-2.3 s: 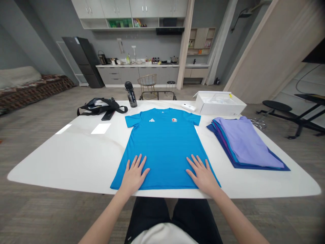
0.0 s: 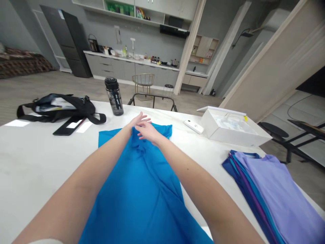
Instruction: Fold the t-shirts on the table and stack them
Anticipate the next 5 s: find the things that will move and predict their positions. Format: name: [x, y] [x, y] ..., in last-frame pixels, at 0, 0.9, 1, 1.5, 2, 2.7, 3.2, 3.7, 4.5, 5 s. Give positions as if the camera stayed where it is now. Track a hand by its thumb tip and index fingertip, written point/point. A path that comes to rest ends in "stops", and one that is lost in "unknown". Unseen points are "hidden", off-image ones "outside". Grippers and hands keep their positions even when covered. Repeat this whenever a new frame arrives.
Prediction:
bright blue t-shirt: [142, 183] [143, 182] [143, 182] [142, 179] [145, 189] [139, 207] [136, 240] outside outside outside
left hand: [148, 114]/[149, 117] [140, 132]/[139, 132] [139, 132]/[138, 131] [136, 131]/[134, 128] [150, 148]/[153, 144] [167, 206]/[176, 198] outside outside outside outside
right hand: [136, 125]/[137, 126] [168, 126]/[169, 125] [169, 126]/[169, 126] [168, 123]/[170, 122] [164, 139]/[165, 136] [180, 221]/[183, 209] outside outside outside outside

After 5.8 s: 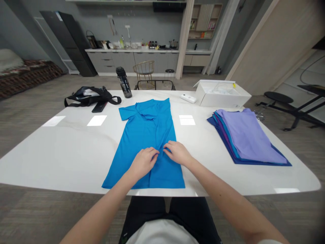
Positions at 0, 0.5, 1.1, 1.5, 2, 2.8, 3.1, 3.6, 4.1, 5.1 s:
bright blue t-shirt: [148, 140] [152, 142] [151, 134] [151, 135] [151, 134] [152, 138] [152, 138] [148, 138] [147, 137] [156, 136]
left hand: [157, 155]/[160, 154] [150, 108]/[150, 107] [151, 103]/[150, 104] [150, 101]/[147, 103] [145, 102]/[144, 102] [159, 115]/[157, 109] [153, 110]/[151, 108] [124, 108]/[121, 107] [123, 108]/[121, 109] [151, 103]/[152, 102]
right hand: [164, 149]/[164, 148] [166, 109]/[165, 109] [165, 101]/[166, 101] [165, 100]/[166, 100] [161, 100]/[162, 100] [158, 112]/[160, 108] [158, 112]/[160, 107] [149, 108]/[149, 106] [135, 105]/[131, 102] [159, 105]/[161, 106]

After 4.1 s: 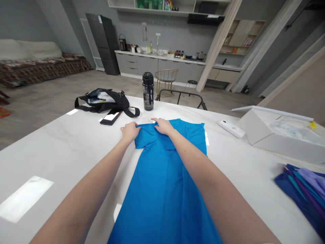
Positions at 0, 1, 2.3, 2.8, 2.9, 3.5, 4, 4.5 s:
bright blue t-shirt: [165, 180] [180, 184] [183, 193] [186, 222] [187, 220] [197, 239] [207, 243] outside
left hand: [140, 126]/[137, 127] [179, 128]/[180, 125] [189, 149]/[188, 147] [181, 182]/[177, 174] [178, 190]/[176, 183] outside/[168, 239] outside outside
right hand: [156, 126]/[152, 119] [192, 133]/[193, 134] [192, 143]/[192, 142] [182, 166]/[184, 170] [184, 165]/[184, 168] [184, 188]/[186, 197] outside outside

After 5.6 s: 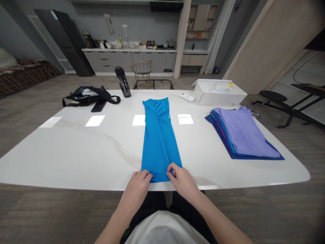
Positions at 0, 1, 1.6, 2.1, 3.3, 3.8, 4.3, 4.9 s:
bright blue t-shirt: [159, 139] [159, 139] [159, 138] [159, 138] [159, 138] [158, 130] [158, 122] [157, 119]
left hand: [147, 179]/[153, 177] [160, 160]/[164, 153] [160, 146]/[162, 137] [157, 135]/[156, 127] [144, 178]/[150, 180] [148, 145]/[149, 146] [148, 120]/[153, 120] [149, 111]/[150, 111]
right hand: [169, 173]/[169, 174] [165, 161]/[161, 158] [161, 151]/[160, 141] [159, 137]/[159, 130] [185, 174]/[181, 177] [178, 146]/[177, 148] [173, 118]/[169, 120] [165, 110]/[166, 110]

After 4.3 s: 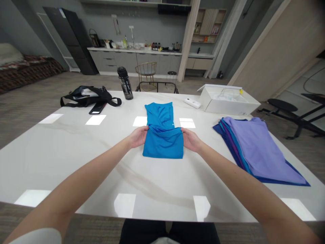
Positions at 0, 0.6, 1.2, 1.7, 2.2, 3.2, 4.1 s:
bright blue t-shirt: [162, 133] [161, 127] [161, 127] [161, 128] [161, 127] [161, 119] [162, 123]
left hand: [151, 129]/[156, 129] [152, 118]/[153, 117] [150, 121]/[149, 118] [153, 121]/[152, 120] [153, 117]/[153, 117] [152, 98]/[152, 102] [159, 107]/[156, 103]
right hand: [180, 129]/[174, 131] [170, 118]/[170, 117] [171, 121]/[172, 118] [167, 125]/[167, 119] [168, 122]/[168, 120] [168, 98]/[168, 99] [165, 105]/[167, 102]

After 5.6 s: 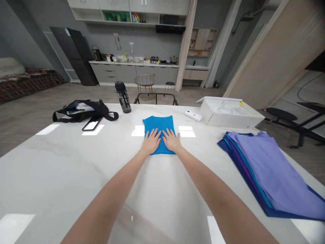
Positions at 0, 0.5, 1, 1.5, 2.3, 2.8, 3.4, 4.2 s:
bright blue t-shirt: [160, 134] [160, 134] [160, 134] [161, 135] [166, 171] [169, 196] [168, 194] [296, 241]
left hand: [161, 138]/[161, 131] [160, 152]/[160, 144] [150, 159]/[154, 152] [145, 157]/[150, 153] [143, 207]/[151, 206] [150, 183]/[147, 174] [156, 161]/[153, 159] [298, 199]/[279, 168]
right hand: [163, 136]/[163, 130] [165, 149]/[166, 141] [175, 159]/[173, 151] [179, 159]/[176, 152] [195, 209]/[191, 209] [192, 191]/[192, 182] [179, 159]/[178, 157] outside/[316, 183]

